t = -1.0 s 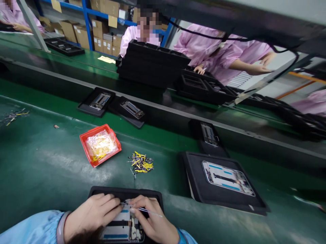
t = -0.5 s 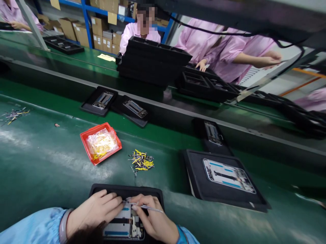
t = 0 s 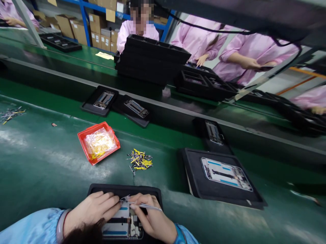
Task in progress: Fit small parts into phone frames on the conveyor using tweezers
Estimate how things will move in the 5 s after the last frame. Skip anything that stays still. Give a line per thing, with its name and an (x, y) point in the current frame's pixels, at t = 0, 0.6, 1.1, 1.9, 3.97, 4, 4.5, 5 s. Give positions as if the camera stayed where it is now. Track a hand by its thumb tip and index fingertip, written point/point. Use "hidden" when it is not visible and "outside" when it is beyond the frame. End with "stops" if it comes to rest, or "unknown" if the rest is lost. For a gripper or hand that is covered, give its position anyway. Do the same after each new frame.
silver tweezers: (145, 206) (144, 209) (144, 206) (164, 206) (238, 200) (244, 196) hidden hidden
black tray with phone frame: (123, 216) (123, 216) (123, 216) (123, 216) (200, 222) (189, 183) hidden hidden
left hand: (111, 204)/(121, 205) (114, 204)/(121, 204) (112, 204)/(119, 205) (115, 197)/(120, 201) (137, 167)/(147, 155) (129, 165)/(140, 154) (75, 149)/(77, 149) (77, 152)/(79, 152)
right hand: (134, 206)/(132, 207) (133, 207)/(131, 209) (131, 207)/(130, 207) (152, 202)/(148, 197) (213, 190)/(215, 200) (213, 190)/(215, 200) unknown

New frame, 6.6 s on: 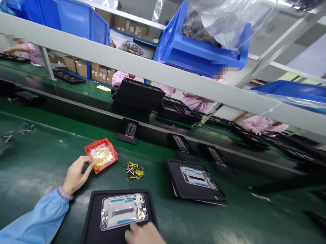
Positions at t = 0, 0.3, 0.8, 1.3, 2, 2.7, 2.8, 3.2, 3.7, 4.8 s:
silver tweezers: hidden (138, 176) (137, 177) (126, 173) (135, 165) (124, 171) (124, 180) (112, 183) (115, 155) (106, 158)
small flex strip part with yellow backing: hidden hidden hidden hidden (126, 171) (113, 171) (112, 170) (110, 170) hidden hidden
left hand: (92, 162)/(92, 164) (93, 163)/(94, 165) (93, 163)/(93, 165) (93, 163)/(94, 165) (110, 175)/(111, 174) (112, 173)/(111, 177) (110, 172)/(111, 174) (108, 174)/(112, 174) (95, 162)/(99, 161) (95, 163)/(99, 163)

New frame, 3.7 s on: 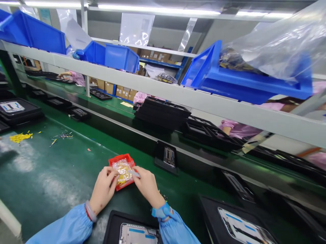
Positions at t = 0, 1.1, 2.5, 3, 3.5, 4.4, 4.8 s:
silver tweezers: (134, 174) (126, 175) hidden hidden hidden (176, 237) (184, 243)
small flex strip part with yellow backing: hidden hidden (147, 194) (150, 205) hidden hidden outside
left hand: (116, 177)/(119, 177) (115, 178)/(119, 179) (151, 206)/(145, 197) (152, 210)/(144, 205) (141, 232)/(139, 236) outside outside
right hand: (134, 176)/(129, 175) (122, 178)/(119, 179) unknown

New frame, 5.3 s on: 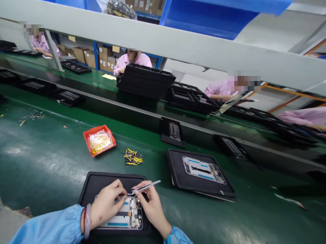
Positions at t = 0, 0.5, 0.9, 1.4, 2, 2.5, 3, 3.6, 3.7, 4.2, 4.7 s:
silver tweezers: (147, 186) (146, 188) (146, 189) (145, 195) (144, 194) (150, 191) (145, 193) (146, 193) (146, 193) (141, 195) (139, 197)
left hand: (122, 195)/(126, 200) (122, 195)/(126, 199) (121, 196)/(126, 198) (121, 197)/(126, 201) (120, 198)/(126, 200) (124, 199)/(127, 201) (123, 198)/(125, 201) (118, 195)/(122, 201) (119, 195)/(122, 201) (120, 193)/(120, 199) (118, 199)/(120, 202)
right hand: (136, 190)/(137, 188) (136, 190)/(137, 192) (136, 190)/(137, 192) (135, 195)/(135, 199) (135, 196)/(135, 197) (140, 193)/(140, 188) (135, 193)/(136, 192) (133, 194)/(135, 194) (133, 194)/(135, 194) (129, 196)/(129, 196) (128, 197)/(126, 197)

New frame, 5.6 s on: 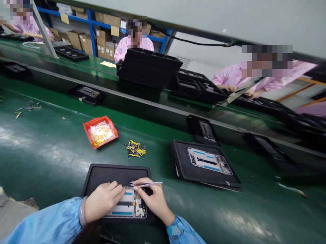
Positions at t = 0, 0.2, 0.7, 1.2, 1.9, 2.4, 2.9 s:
right hand: (134, 185)/(132, 186) (134, 186)/(132, 186) (132, 188)/(130, 188) (139, 185)/(139, 187) (134, 186)/(135, 190) (135, 186)/(135, 189) (135, 187)/(134, 191)

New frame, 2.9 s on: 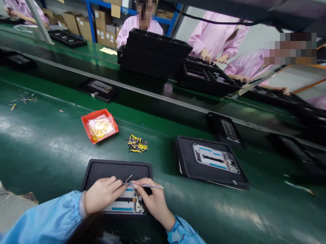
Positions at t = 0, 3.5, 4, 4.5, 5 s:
silver tweezers: (148, 186) hidden (174, 137) (146, 107) (123, 105)
black tray with phone frame: (118, 191) (123, 173) (149, 121) (160, 110) (165, 111)
taped black tray with phone frame: (100, 89) (100, 89) (100, 89) (100, 89) (109, 91)
left hand: (122, 188)/(126, 185) (125, 164)/(132, 168) (101, 121)/(106, 110) (75, 123)/(74, 124) (77, 123)/(78, 127)

